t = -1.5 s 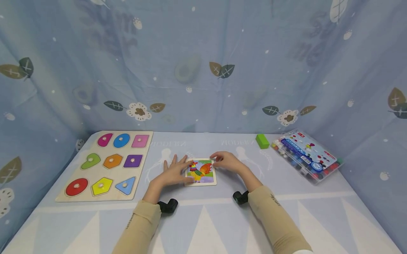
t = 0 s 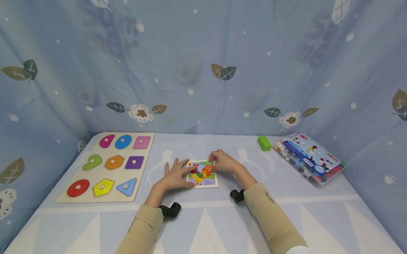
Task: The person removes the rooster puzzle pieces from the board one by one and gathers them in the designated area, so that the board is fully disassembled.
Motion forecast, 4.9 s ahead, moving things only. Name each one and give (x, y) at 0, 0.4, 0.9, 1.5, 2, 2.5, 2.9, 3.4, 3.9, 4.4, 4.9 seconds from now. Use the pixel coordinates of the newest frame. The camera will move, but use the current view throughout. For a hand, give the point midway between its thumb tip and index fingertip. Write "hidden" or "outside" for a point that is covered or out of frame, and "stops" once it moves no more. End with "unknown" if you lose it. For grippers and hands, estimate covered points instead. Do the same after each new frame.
orange and green corner puzzle piece: (209, 167) (210, 166) (210, 165) (224, 160) (235, 158) (243, 157) (251, 158) (260, 159) (265, 161) stops
right hand: (208, 167) (208, 166) (207, 163) (221, 158) (233, 156) (242, 154) (250, 155) (260, 156) (264, 158) (268, 161) (265, 155)

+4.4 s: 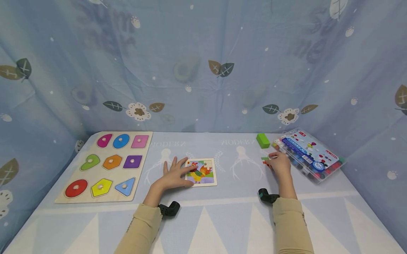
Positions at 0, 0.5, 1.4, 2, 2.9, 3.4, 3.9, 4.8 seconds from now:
right hand: (266, 159) (263, 152) (243, 150) (228, 152) (205, 161) (202, 166) (202, 164) (200, 163)

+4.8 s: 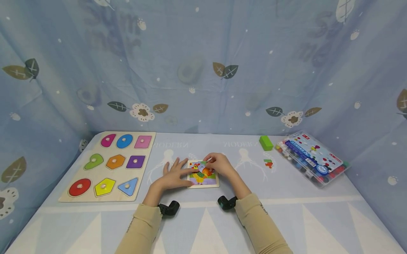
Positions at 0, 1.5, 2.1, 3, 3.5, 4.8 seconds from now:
blue and green edge puzzle piece: (202, 166) (199, 165) (211, 158) (235, 159) (245, 159) (256, 162)
left hand: (193, 177) (195, 178) (194, 178) (192, 175) (192, 175) (189, 170)
right hand: (203, 164) (201, 162) (213, 156) (238, 156) (250, 156) (260, 157)

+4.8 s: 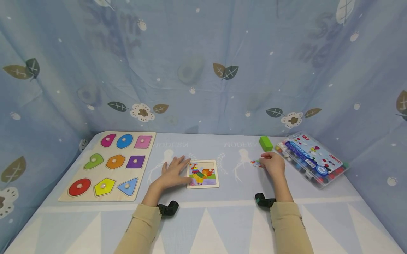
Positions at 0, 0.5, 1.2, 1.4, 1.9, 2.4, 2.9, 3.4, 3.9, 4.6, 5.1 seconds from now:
rooster head puzzle piece: (195, 167) (195, 167) (195, 167) (195, 167) (195, 167) (195, 167) (194, 167) (195, 167) (201, 162) (221, 160) (232, 156)
right hand: (260, 158) (242, 154) (215, 157) (209, 159) (200, 166) (195, 169) (195, 170) (196, 168) (202, 160) (222, 158) (233, 155)

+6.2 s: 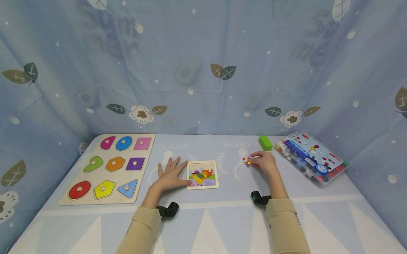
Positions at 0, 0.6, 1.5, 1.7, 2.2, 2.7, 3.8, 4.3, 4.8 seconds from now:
left hand: (187, 172) (187, 172) (198, 192) (198, 192) unknown
right hand: (249, 158) (248, 159) (223, 163) (216, 167) (210, 174) stops

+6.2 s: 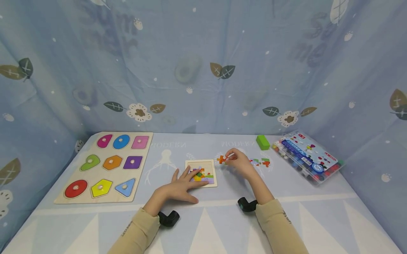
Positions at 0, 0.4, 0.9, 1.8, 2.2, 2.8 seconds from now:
orange tail puzzle piece: (222, 159) (241, 163) (259, 168) (269, 172) stops
right hand: (224, 160) (243, 162) (260, 166) (272, 170) (268, 164) (231, 160)

